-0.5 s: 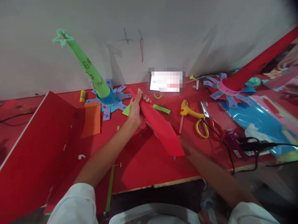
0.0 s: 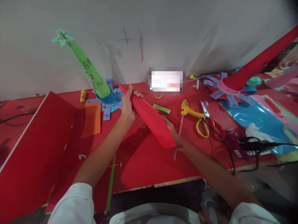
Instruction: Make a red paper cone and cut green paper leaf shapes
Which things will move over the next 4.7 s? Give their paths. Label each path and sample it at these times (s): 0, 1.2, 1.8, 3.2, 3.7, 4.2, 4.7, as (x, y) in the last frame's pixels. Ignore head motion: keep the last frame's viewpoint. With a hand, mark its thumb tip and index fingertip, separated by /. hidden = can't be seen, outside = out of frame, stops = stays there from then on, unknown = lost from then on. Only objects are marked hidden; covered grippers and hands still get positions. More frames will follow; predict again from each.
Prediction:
red paper cone: (151, 119) (143, 115) (139, 108) (154, 122) (154, 122) (142, 112) (132, 108)
left hand: (133, 84)/(133, 92) (119, 77)/(119, 88) (112, 76)/(112, 87) (136, 84)/(136, 96) (138, 85)/(136, 96) (115, 74)/(118, 88) (102, 69)/(107, 83)

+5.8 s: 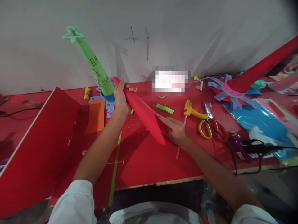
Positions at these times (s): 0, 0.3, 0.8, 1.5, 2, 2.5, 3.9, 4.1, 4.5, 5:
red paper cone: (142, 112) (144, 112) (143, 114) (157, 123) (161, 121) (160, 125) (140, 133) stops
left hand: (124, 74)/(124, 83) (125, 72)/(126, 82) (129, 72)/(129, 83) (167, 90)/(159, 95) (168, 95)/(165, 90) (166, 94)/(164, 97) (139, 103)/(145, 110) stops
right hand: (165, 122)/(156, 115) (168, 121)/(159, 112) (180, 120)/(162, 110) (155, 126)/(152, 115) (160, 121)/(159, 113) (162, 118)/(159, 110) (153, 123)/(149, 122) (157, 121)/(152, 122) (181, 104)/(183, 113) (180, 106)/(184, 114)

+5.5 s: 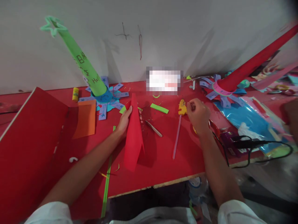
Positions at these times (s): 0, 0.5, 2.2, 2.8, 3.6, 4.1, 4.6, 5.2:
red paper cone: (134, 134) (134, 134) (141, 137) stops
yellow hot glue gun: (184, 109) (185, 110) (164, 108) (158, 114) (158, 114) (158, 116) stops
left hand: (134, 104)/(140, 113) (134, 105)/(140, 111) (145, 113)/(144, 110) (147, 114)/(146, 112) stops
right hand: (189, 105)/(188, 106) (189, 110)/(190, 107) (161, 112)/(159, 113) (155, 119)/(154, 118) stops

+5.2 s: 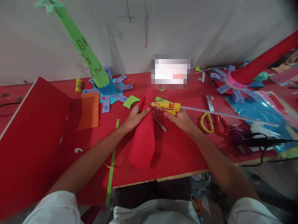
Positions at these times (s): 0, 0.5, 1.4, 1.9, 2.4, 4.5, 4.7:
right hand: (163, 112)/(163, 112) (164, 110)/(163, 110) (161, 112)/(159, 110) (159, 112)/(157, 109) (160, 110)/(158, 110) (165, 113)/(165, 111) (165, 114)/(165, 112)

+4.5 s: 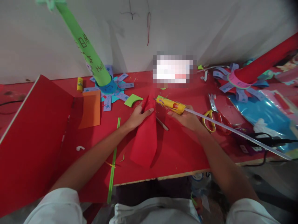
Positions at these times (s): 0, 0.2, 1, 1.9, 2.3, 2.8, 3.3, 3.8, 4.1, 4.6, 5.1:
red paper cone: (147, 131) (147, 131) (146, 131) (148, 128) (147, 121) (150, 127) (151, 128) (153, 130) (153, 130) (153, 130) (156, 129)
yellow hot glue gun: (173, 106) (172, 106) (186, 106) stops
left hand: (155, 108)/(154, 104) (155, 108)/(154, 105) (153, 108)/(152, 106) (155, 105)/(154, 100) (154, 100)/(154, 99) (158, 102)/(159, 106) (161, 103)/(159, 104) (155, 106)/(154, 111) (151, 106)/(154, 108) (152, 107)/(154, 105) (161, 112)/(163, 97)
right hand: (167, 112)/(167, 110) (167, 112)/(166, 111) (190, 109)/(189, 103) (153, 108)/(148, 101) (155, 108)/(146, 106) (155, 110)/(147, 107) (150, 114)/(150, 103) (154, 111)/(154, 102) (154, 110)/(154, 102) (154, 111)/(155, 100) (157, 110)/(158, 99)

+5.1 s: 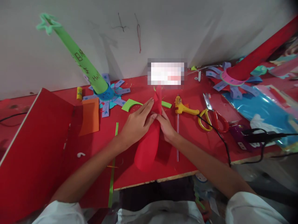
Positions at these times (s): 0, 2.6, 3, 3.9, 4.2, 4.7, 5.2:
red paper cone: (152, 131) (157, 132) (152, 132) (153, 131) (151, 125) (145, 126) (146, 132)
left hand: (155, 115)/(157, 100) (152, 107)/(154, 108) (149, 107)/(152, 111) (151, 109)/(153, 106) (150, 106)/(147, 103) (148, 104)/(146, 103) (155, 111)/(154, 106)
right hand: (151, 113)/(152, 102) (160, 103)/(143, 113) (157, 108)/(149, 103) (156, 108)/(150, 101) (149, 114)/(148, 99) (157, 106)/(152, 108) (159, 105)/(160, 110)

